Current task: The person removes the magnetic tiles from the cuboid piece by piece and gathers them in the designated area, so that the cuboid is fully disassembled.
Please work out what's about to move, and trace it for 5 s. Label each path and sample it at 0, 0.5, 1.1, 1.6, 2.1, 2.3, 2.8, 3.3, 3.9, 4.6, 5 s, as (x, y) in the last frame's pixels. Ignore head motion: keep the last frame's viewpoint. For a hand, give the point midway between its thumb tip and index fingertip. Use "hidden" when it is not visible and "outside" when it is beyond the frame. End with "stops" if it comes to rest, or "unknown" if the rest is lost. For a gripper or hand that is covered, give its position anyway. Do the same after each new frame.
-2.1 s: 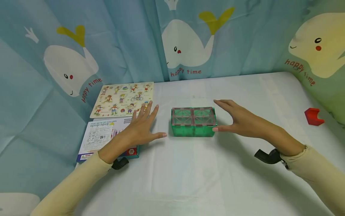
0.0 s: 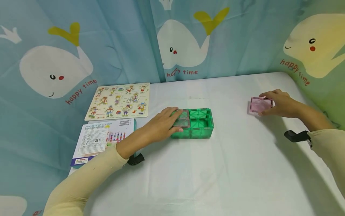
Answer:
green square magnetic tile: (212, 121) (212, 121) (212, 121) (212, 120) (217, 124) (220, 125) (235, 110) (245, 102) (244, 104) stops
right hand: (266, 106) (270, 106) (230, 105) (213, 114) (222, 120) (225, 120) (243, 105) (253, 96) (250, 99) (216, 120) (212, 133)

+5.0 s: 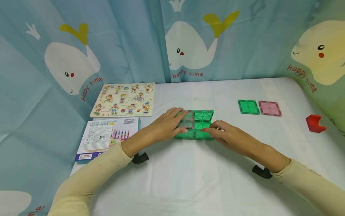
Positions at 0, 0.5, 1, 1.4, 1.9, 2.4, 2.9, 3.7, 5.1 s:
green square magnetic tile: (205, 135) (205, 135) (228, 112) (231, 106) (227, 106) stops
green square magnetic tile: (204, 116) (204, 116) (204, 116) (204, 116) (204, 116) (204, 116) (204, 116) (203, 116) (214, 109)
right hand: (216, 135) (217, 135) (238, 108) (240, 99) (233, 100) (232, 102) (223, 102) (214, 115) (226, 107)

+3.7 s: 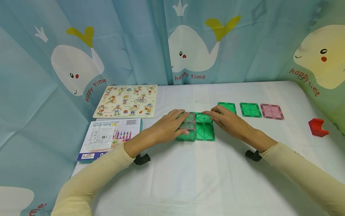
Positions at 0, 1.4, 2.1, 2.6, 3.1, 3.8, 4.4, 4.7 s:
green square magnetic tile: (204, 118) (216, 111) (279, 126) (282, 131) stops
right hand: (215, 117) (227, 109) (286, 117) (288, 124) (287, 123) (236, 124) (211, 132) (210, 134)

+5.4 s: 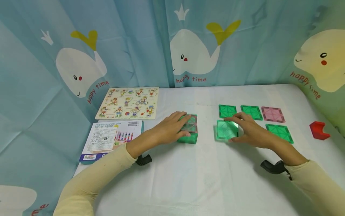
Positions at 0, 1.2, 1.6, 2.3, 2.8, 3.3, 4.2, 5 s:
pink square magnetic tile: (190, 124) (190, 124) (190, 124) (188, 124) (189, 124) (190, 125) (230, 118) (231, 128)
green square magnetic tile: (227, 130) (255, 130) (254, 133) stops
right hand: (233, 131) (260, 134) (241, 122) (198, 119) (196, 122) (200, 119) (240, 113) (240, 123)

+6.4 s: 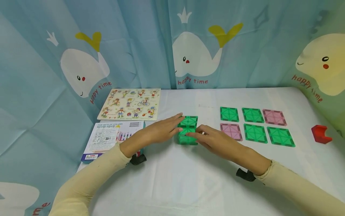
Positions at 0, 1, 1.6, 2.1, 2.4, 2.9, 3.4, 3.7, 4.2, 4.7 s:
green square magnetic tile: (188, 140) (191, 141) (233, 140) (291, 157) (296, 162) (291, 162) (292, 165) stops
right hand: (200, 140) (201, 142) (243, 134) (295, 147) (300, 153) (299, 154) (269, 137) (236, 128) (201, 120) (198, 121)

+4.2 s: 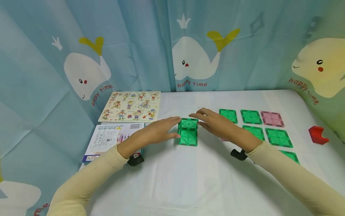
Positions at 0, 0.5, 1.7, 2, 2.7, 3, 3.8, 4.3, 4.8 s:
green square magnetic tile: (188, 124) (188, 124) (210, 110) (230, 117) (260, 154) stops
right hand: (200, 122) (197, 123) (222, 108) (244, 115) (268, 146) (267, 149) (259, 144) (215, 136) (194, 138)

